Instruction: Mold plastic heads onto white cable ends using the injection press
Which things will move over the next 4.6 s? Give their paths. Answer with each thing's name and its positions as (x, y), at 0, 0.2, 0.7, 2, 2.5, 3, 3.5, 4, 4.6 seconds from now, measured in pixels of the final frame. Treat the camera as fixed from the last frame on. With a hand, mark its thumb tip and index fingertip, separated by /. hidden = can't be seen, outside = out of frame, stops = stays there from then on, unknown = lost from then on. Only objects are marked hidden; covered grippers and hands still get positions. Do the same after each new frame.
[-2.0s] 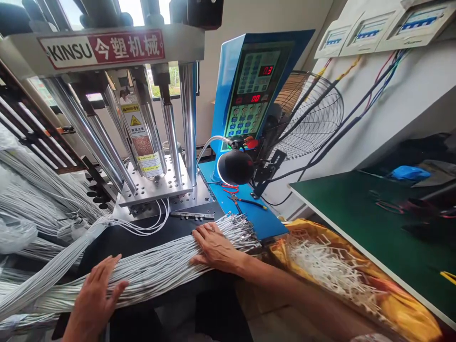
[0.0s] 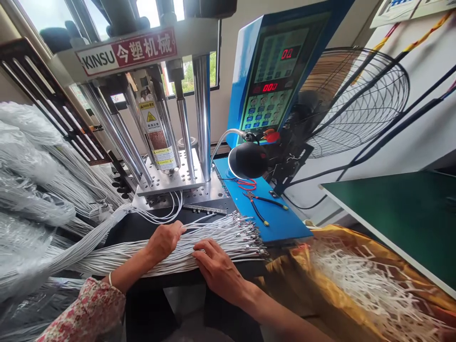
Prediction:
slotted metal fixture bar: (205, 209) (205, 209) (205, 209) (205, 209) (205, 209) (192, 214) (183, 218) (181, 221) (181, 222)
small bunch of white cables: (187, 226) (187, 226) (185, 222) (174, 302) (167, 302) (167, 295) (172, 285) (173, 286) (175, 282)
left hand: (184, 229)/(182, 234) (183, 228)/(180, 231) (179, 221)/(174, 231) (193, 246)/(195, 265) (183, 246)/(188, 256) (181, 234)/(186, 243) (188, 233)/(188, 246) stops
right hand: (199, 258)/(192, 258) (201, 259)/(195, 260) (195, 240)/(191, 230) (185, 248)/(177, 243) (220, 216)/(213, 218) (189, 225)/(196, 229) (189, 221)/(193, 232) (188, 227)/(194, 236) (189, 226)/(196, 236)

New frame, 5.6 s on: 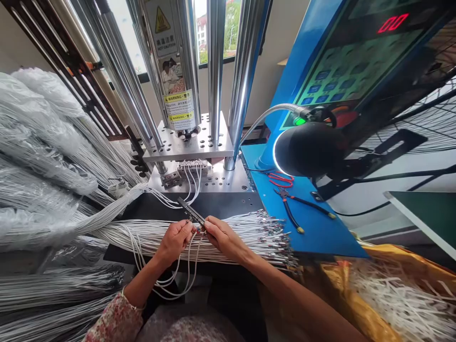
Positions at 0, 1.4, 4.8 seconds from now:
slotted metal fixture bar: (192, 212) (192, 214) (212, 226)
slotted metal fixture bar: (193, 164) (193, 164) (214, 194)
small bunch of white cables: (184, 276) (183, 270) (189, 257)
left hand: (193, 221)/(195, 233) (185, 215)/(188, 225) unknown
right hand: (204, 222)/(211, 233) (204, 225)/(209, 236) (228, 206)/(229, 210)

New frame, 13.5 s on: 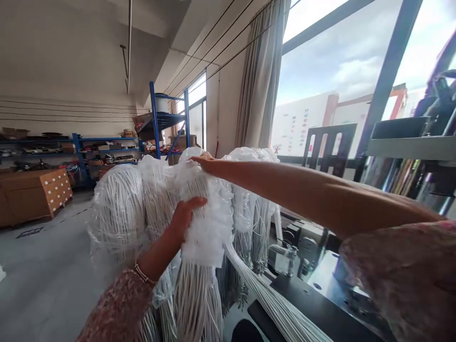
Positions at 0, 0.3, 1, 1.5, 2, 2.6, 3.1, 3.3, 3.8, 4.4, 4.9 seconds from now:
plastic-wrapped bundle of white cables: (202, 219) (163, 207) (166, 239) (167, 253) (241, 285) stops
left hand: (203, 200)/(205, 206) (164, 180)/(165, 179) unknown

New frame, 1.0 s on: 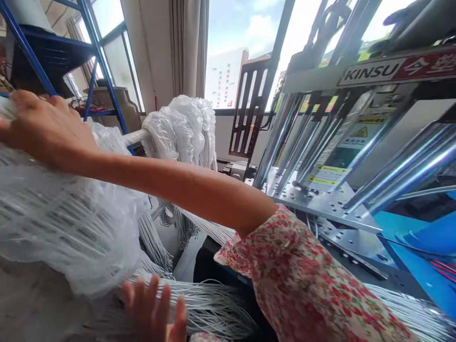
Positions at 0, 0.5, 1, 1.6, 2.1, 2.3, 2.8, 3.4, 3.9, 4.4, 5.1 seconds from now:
small bunch of white cables: hidden hidden hidden (342, 266) (356, 256) (359, 254) (371, 251) (387, 298) (360, 292) (340, 286) (342, 299)
plastic-wrapped bundle of white cables: (94, 240) (111, 244) (194, 238) stops

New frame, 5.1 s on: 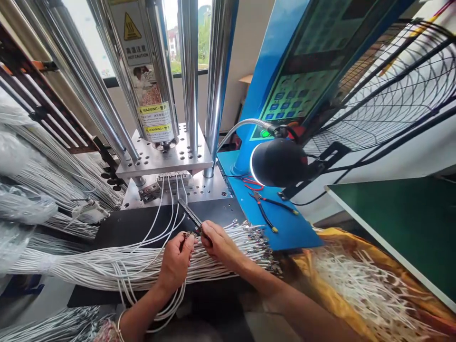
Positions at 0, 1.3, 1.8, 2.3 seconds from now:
slotted metal fixture bar: (192, 217) (186, 223) (192, 218) (186, 225)
left hand: (194, 236)/(197, 245) (194, 240)/(192, 253) (186, 233)/(189, 241) (187, 235)/(191, 246)
right hand: (202, 224)/(203, 234) (198, 232)/(205, 245) (203, 230)/(209, 243) (201, 235)/(207, 249)

